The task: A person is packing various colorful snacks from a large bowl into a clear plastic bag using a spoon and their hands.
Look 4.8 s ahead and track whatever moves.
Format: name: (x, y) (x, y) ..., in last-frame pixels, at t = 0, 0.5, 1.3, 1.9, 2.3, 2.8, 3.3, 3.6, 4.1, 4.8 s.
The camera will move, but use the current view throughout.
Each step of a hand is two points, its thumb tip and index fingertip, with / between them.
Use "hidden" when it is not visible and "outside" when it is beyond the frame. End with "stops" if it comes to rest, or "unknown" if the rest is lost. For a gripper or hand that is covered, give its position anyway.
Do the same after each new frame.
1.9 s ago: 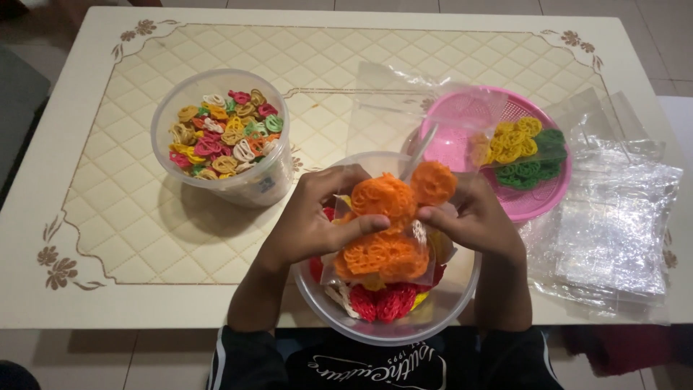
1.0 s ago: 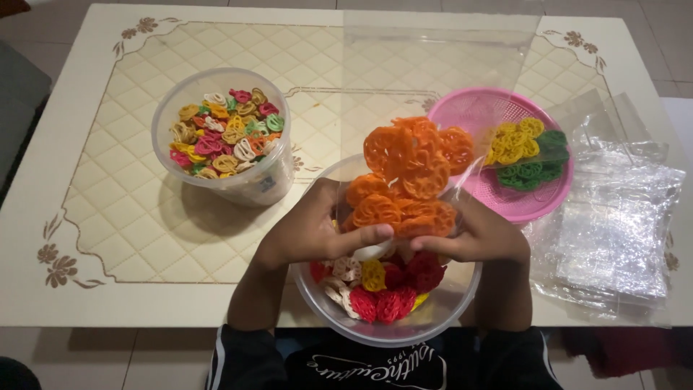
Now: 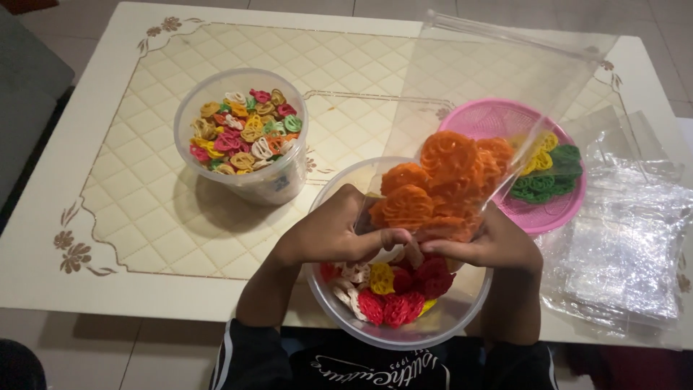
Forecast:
clear plastic bag of orange snacks: (460, 163) (462, 165) (455, 164) (453, 159) (450, 157) (417, 205) (438, 233) (414, 198) (411, 202) (408, 206)
left hand: (414, 233)/(382, 251) (412, 235)/(373, 243) (412, 237)/(357, 245) (413, 233)/(358, 243) (414, 233)/(374, 231) (400, 267)/(421, 211) (403, 262)/(413, 222) (410, 247)/(414, 210) (404, 243)/(409, 214) (403, 242)/(406, 214)
right hand: (414, 253)/(418, 240) (419, 246)/(413, 237) (417, 246)/(412, 221) (415, 246)/(414, 222) (412, 245)/(412, 225) (414, 273)/(411, 256) (407, 213)/(398, 228) (407, 259)/(410, 242) (406, 254)/(425, 249) (404, 253)/(432, 255)

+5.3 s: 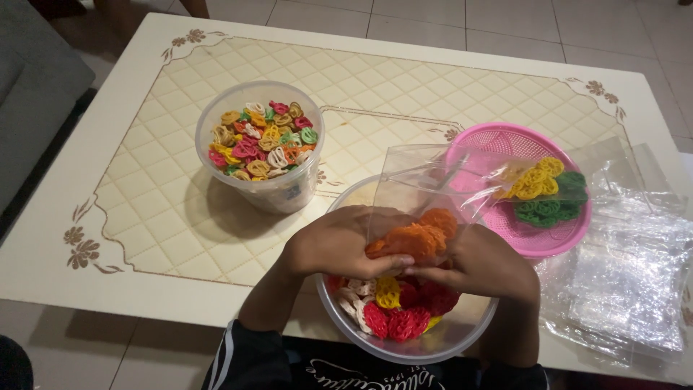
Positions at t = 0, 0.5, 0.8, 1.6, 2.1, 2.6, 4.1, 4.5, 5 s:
clear plastic bag of orange snacks: (420, 224) (419, 224) (419, 223) (418, 225) (418, 226) (419, 225) (417, 223) (415, 221) (423, 257)
left hand: (413, 260)/(421, 230) (413, 260)/(421, 225) (413, 260)/(423, 225) (414, 260)/(424, 222) (417, 262)/(424, 221) (415, 261)/(425, 220) (419, 254)/(422, 254) (421, 259)/(426, 247) (404, 301)/(408, 286)
right hand: (415, 273)/(441, 274) (418, 272)/(432, 271) (416, 273)/(431, 267) (418, 271)/(431, 268) (417, 271)/(429, 266) (417, 274)/(438, 270) (435, 258)/(441, 255) (437, 247)/(445, 261) (430, 265)/(427, 251)

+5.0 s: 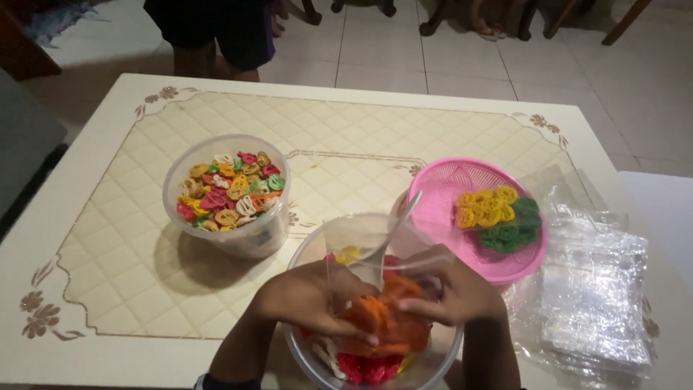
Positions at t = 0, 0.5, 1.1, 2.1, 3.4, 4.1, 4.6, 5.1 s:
clear plastic bag of orange snacks: (388, 295) (396, 295) (390, 292) (382, 274) (382, 285) stops
left hand: (372, 342)/(376, 326) (378, 332)/(377, 317) (382, 316)/(376, 311) (386, 287)/(382, 274) (383, 316)/(394, 263) (383, 314)/(387, 271) (383, 315)/(392, 261) (386, 314)/(392, 263)
right hand: (395, 302)/(393, 288) (403, 320)/(385, 267) (404, 313)/(384, 267) (396, 282)/(385, 250) (386, 293)/(381, 269) (387, 294)/(379, 260) (385, 295)/(383, 271) (387, 292)/(376, 255)

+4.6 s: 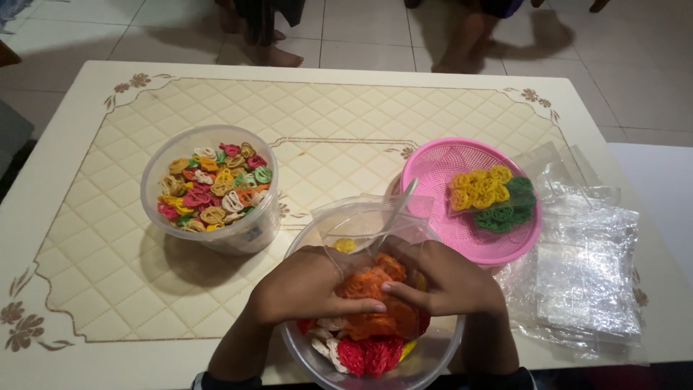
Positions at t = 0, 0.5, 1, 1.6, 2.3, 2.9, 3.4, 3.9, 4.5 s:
clear plastic bag of orange snacks: (377, 280) (375, 278) (376, 277) (376, 278) (376, 278) (376, 278) (376, 278) (377, 270) (382, 265)
left hand: (380, 310)/(387, 252) (383, 309)/(387, 254) (382, 308)/(383, 258) (383, 309)/(381, 262) (382, 309)/(381, 263) (383, 308)/(381, 264) (383, 309)/(380, 267) (388, 301)/(381, 260) (369, 292)/(384, 255)
right hand: (382, 289)/(378, 263) (383, 286)/(370, 247) (382, 287)/(370, 249) (382, 288)/(372, 252) (382, 288)/(372, 254) (382, 287)/(373, 254) (381, 288)/(372, 253) (392, 279)/(385, 258) (396, 288)/(392, 273)

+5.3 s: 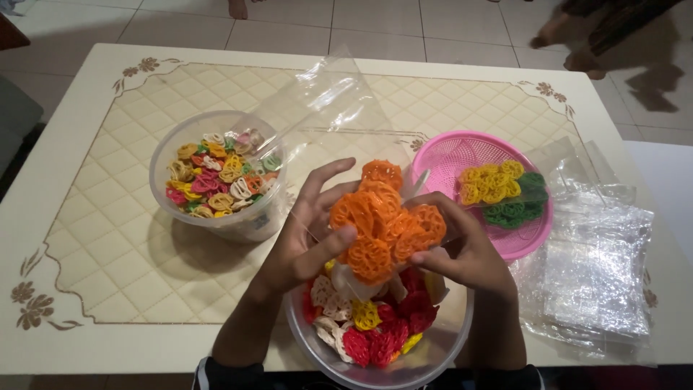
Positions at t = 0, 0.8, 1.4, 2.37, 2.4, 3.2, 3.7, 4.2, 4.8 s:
clear plastic bag of orange snacks: (371, 206) (358, 207) (358, 206) (373, 236) (373, 235) (369, 232) (377, 232) stops
left hand: (352, 225)/(351, 158) (359, 242)/(354, 196) (369, 233)/(365, 183) (373, 263)/(382, 215) (373, 262)/(383, 214) (359, 251)/(377, 219) (368, 262)/(368, 233) (369, 267)/(376, 226) (372, 269)/(380, 224)
right hand: (407, 261)/(402, 203) (398, 258)/(393, 199) (388, 261)/(385, 219) (384, 290)/(398, 272) (383, 291)/(399, 273) (477, 244)/(484, 216) (390, 259)/(402, 257) (391, 262)/(411, 262) (392, 263)/(421, 270)

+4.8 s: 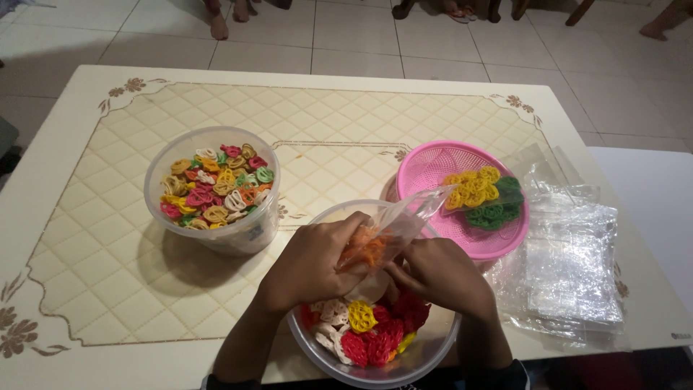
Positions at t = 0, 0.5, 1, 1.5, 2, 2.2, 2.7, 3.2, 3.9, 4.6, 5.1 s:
clear plastic bag of orange snacks: (374, 241) (355, 234) (376, 243) (376, 239) (378, 240) (380, 241) (376, 240) (356, 226) (381, 241) (384, 239) (376, 239)
left hand: (367, 272)/(373, 229) (364, 260)/(377, 223) (373, 270)/(375, 226) (370, 269)/(379, 228) (372, 272)/(381, 231) (374, 272)/(381, 232) (372, 269)/(378, 226) (369, 252)/(375, 215) (375, 271)/(379, 231) (383, 271)/(383, 229) (370, 250)/(380, 214)
right hand: (385, 267)/(413, 273) (381, 258)/(388, 253) (386, 268)/(412, 278) (387, 267)/(404, 265) (385, 270)/(407, 269) (388, 273)/(404, 266) (384, 263)/(408, 266) (383, 273)/(382, 258) (382, 276)/(399, 272) (380, 277)/(403, 275) (403, 266)/(413, 264)

